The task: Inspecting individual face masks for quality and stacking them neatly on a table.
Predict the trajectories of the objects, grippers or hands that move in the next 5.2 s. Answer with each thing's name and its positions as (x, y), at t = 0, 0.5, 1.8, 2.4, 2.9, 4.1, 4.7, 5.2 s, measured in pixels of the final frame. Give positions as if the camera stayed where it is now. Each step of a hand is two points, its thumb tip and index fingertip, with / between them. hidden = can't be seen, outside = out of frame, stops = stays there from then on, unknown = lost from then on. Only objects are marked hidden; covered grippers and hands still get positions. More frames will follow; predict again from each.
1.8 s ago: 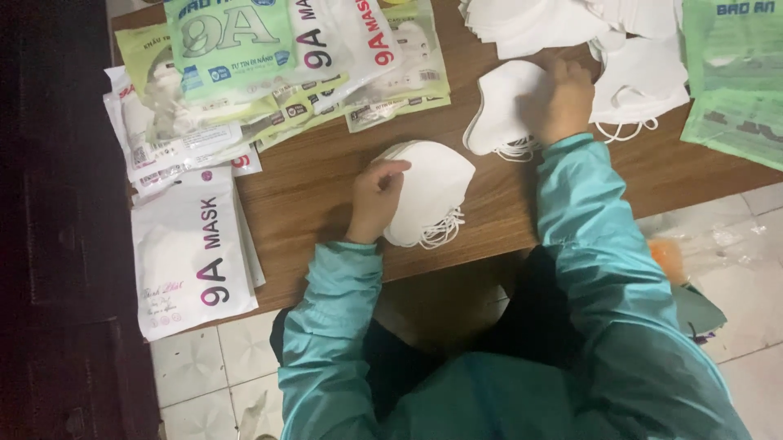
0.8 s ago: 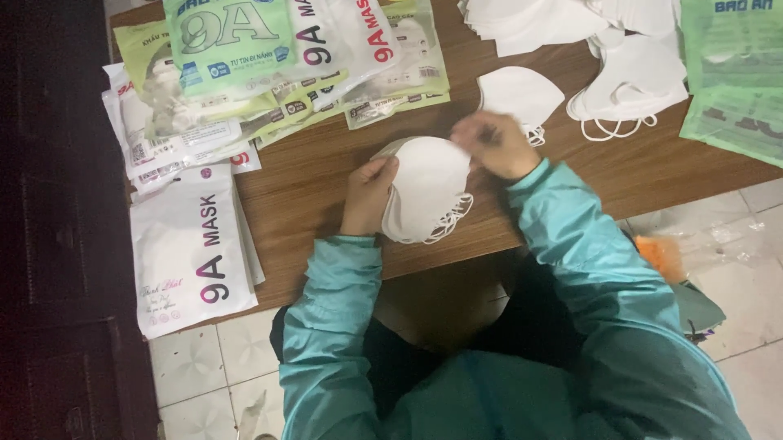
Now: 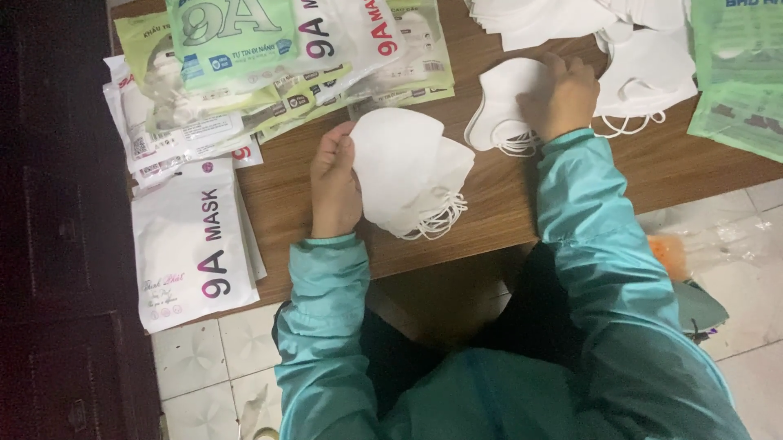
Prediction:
white folded face mask: (395, 161) (415, 171) hidden hidden hidden hidden hidden hidden
white folded face mask: (509, 100) (508, 105) (416, 179) (423, 168) (422, 176) hidden hidden hidden
white folded face mask: hidden hidden (512, 102) (512, 102) (507, 101) (426, 175) stops
white folded face mask: hidden hidden hidden hidden hidden (510, 104) (510, 104) (521, 69)
left hand: (345, 140)/(352, 125) (374, 147)/(386, 136) (391, 150)/(401, 149) (377, 147)/(381, 142) (382, 149)/(385, 144) (388, 150)/(396, 148) (387, 151)/(391, 146) (382, 150)/(386, 144)
right hand: (524, 98)/(542, 56) (537, 87)/(543, 70) (445, 136)/(447, 132) (510, 108)/(537, 62) (535, 70)/(540, 67) (442, 138)/(444, 137) (513, 105)/(542, 67) (566, 52)/(567, 54)

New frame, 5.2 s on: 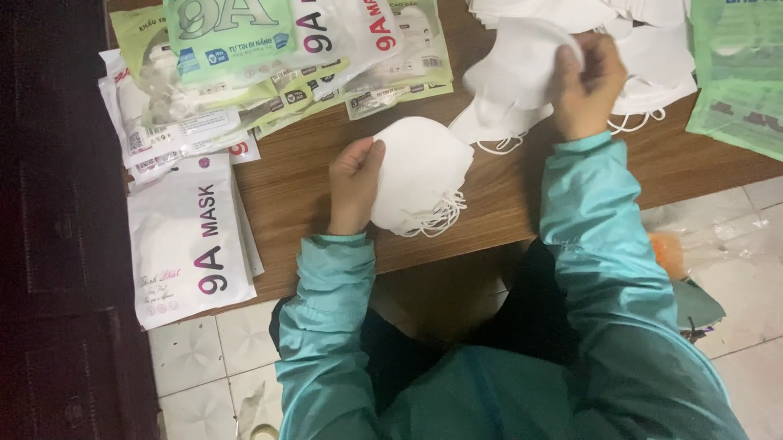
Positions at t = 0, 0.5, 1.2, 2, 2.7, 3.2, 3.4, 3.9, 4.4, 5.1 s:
stack of white face masks: (418, 176) (414, 181) (418, 180) (420, 180) (417, 180) (421, 179) (421, 180) (418, 183) (422, 178) (320, 157)
white folded face mask: (420, 171) (394, 179) hidden hidden hidden hidden hidden hidden hidden hidden
white folded face mask: (521, 64) (445, 157) (426, 170) (425, 172) (420, 175) hidden hidden hidden hidden hidden
white folded face mask: (499, 120) (499, 120) (499, 120) (499, 120) (512, 80) (427, 167) (423, 171) (428, 158) (421, 171) (296, 164)
left hand: (381, 146)/(385, 140) (383, 144)/(390, 142) (386, 141)/(396, 142) (387, 148)/(391, 146) (384, 149)/(388, 144) (392, 147)/(394, 146) (392, 147)/(396, 144) (385, 149)/(393, 145) (387, 143)/(397, 142) (283, 139)/(288, 132)
right hand: (567, 47)/(568, 49) (462, 115)/(467, 113) (443, 135)/(447, 131) (506, 108)/(536, 64) (541, 71)/(570, 40) (439, 144)/(443, 135) (434, 147)/(440, 139) (454, 122)/(457, 121) (435, 141)/(444, 136) (393, 220)/(391, 198)

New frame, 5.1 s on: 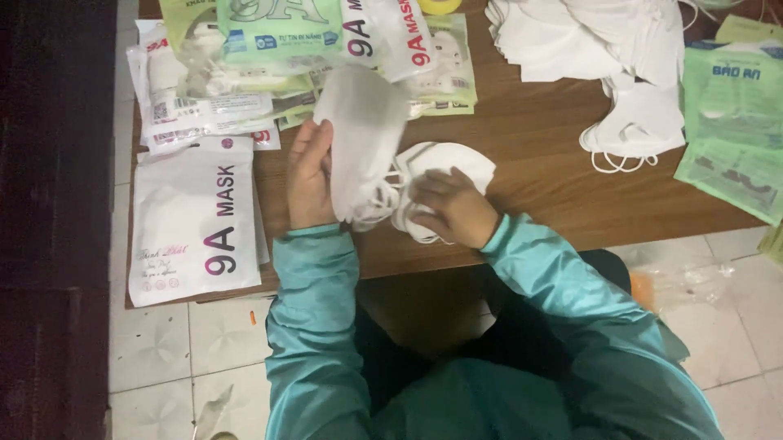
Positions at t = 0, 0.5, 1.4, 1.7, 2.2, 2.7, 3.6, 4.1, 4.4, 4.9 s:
stack of white face masks: (361, 144) (424, 158) (433, 177) (431, 177) (421, 175) (442, 192) (443, 182) (436, 177) (432, 175) (439, 179)
white folded face mask: (363, 139) (427, 154) (435, 175) (433, 174) (421, 171) hidden hidden hidden hidden hidden
fanned pile of white face masks: (443, 183) (539, 127) (558, 117) stops
white folded face mask: (453, 178) (540, 120) (535, 124) (529, 124) (509, 151) (449, 191) (445, 179) (438, 175) (435, 173) hidden
white folded face mask: hidden hidden hidden hidden hidden (542, 124) (542, 124) (542, 120) (545, 110) (452, 179)
left hand: (330, 120)/(333, 115) (387, 133)/(389, 127) (414, 153)/(416, 147) (411, 152)/(413, 147) (408, 150)/(411, 144) (433, 164)/(438, 159) (422, 166)/(437, 154) (420, 157)/(429, 148) (419, 152)/(424, 145) (424, 150)/(429, 151)
right hand: (410, 219)/(409, 197) (496, 135)/(499, 129) (523, 115)/(555, 93) (524, 112)/(562, 76) (530, 124)/(539, 112) (457, 166)/(465, 164) (532, 103)/(540, 90) (541, 115)/(568, 77) (574, 89)/(585, 90) (461, 151)/(468, 152)

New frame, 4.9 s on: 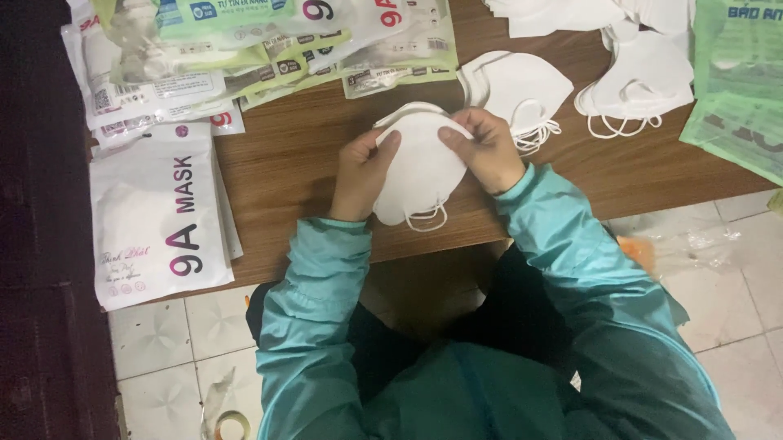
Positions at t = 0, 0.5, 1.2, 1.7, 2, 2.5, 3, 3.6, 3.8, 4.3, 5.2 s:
white folded face mask: (421, 165) (419, 168) (417, 165) (411, 160) (394, 162) hidden hidden hidden hidden hidden hidden
white folded face mask: (526, 93) (526, 93) (514, 91) (510, 69) (454, 139) (425, 161) (423, 165) (421, 166) (421, 166) (419, 167) (410, 154)
white folded face mask: hidden hidden hidden hidden hidden (515, 95) (515, 95) (513, 99) (509, 100) (496, 88) (512, 68)
left hand: (396, 131)/(404, 132) (401, 138)/(402, 133) (390, 135)/(399, 135) (386, 131)/(392, 131) (388, 132)/(398, 138) (393, 130)/(406, 135) (397, 138)/(404, 132) (398, 137)/(406, 134) (397, 137)/(404, 132) (398, 138)/(406, 136) (381, 125)/(390, 124)
right hand: (439, 129)/(447, 129) (514, 89)/(540, 49) (551, 68)/(557, 57) (576, 45)/(580, 50) (489, 92)/(495, 96) (457, 114)/(457, 114) (526, 74)/(534, 65) (508, 100)/(539, 66) (521, 84)/(539, 70) (532, 62)/(558, 40) (551, 72)/(567, 26)

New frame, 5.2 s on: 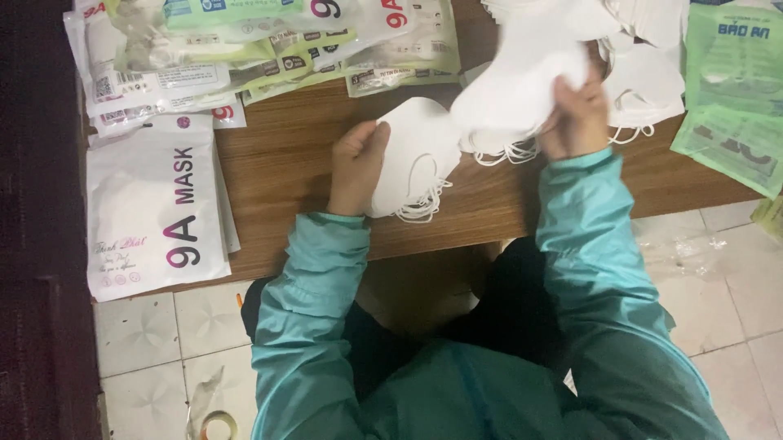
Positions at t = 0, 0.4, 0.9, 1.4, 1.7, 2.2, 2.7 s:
white folded face mask: (519, 76) (438, 146) (431, 158) (422, 154) (388, 130) (352, 125) (372, 137)
left hand: (385, 127)/(394, 127) (390, 126)/(400, 130) (400, 131)/(409, 132) (390, 130)/(399, 128) (344, 107)/(351, 100) (301, 112)/(309, 106) (322, 112)/(330, 110)
right hand: (553, 81)/(569, 39) (464, 127)/(467, 121) (451, 138)/(454, 133) (455, 135)/(457, 118) (480, 106)/(486, 93) (420, 165)/(440, 134) (425, 164)/(431, 141)

